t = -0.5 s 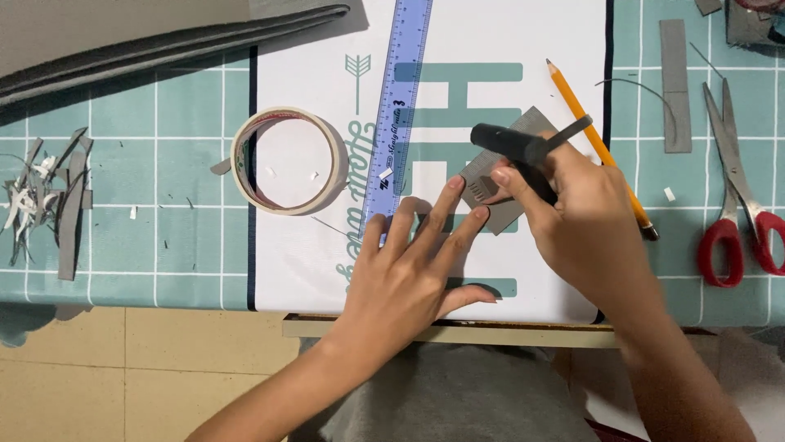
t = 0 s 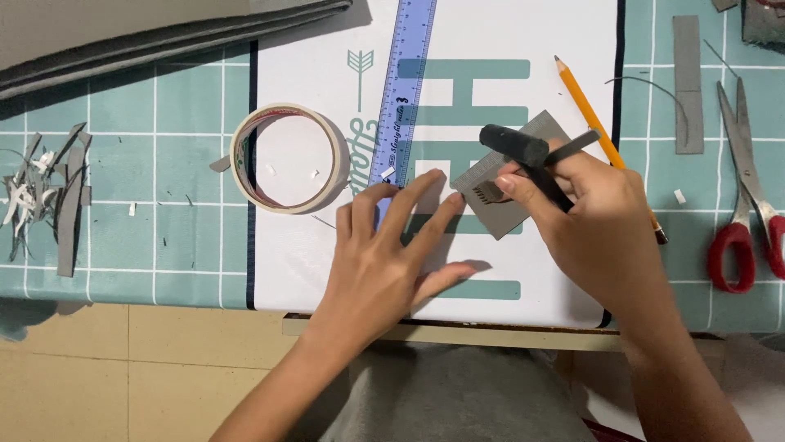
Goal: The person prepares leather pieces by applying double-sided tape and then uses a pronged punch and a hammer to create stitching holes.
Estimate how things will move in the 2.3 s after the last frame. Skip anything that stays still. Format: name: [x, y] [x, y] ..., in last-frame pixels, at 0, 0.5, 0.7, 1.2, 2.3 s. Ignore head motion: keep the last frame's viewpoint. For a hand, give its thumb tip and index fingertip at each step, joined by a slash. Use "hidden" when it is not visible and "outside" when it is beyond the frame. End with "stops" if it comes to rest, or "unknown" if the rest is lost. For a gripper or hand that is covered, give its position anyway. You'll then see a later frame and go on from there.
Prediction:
left hand: [483, 269]/[455, 201] [478, 252]/[456, 200] [472, 249]/[455, 198] [462, 243]/[455, 198] [458, 240]/[457, 197]
right hand: [506, 184]/[505, 165] [507, 195]/[518, 185] [507, 194]/[512, 179] [508, 190]/[507, 181] [508, 189]/[508, 188]

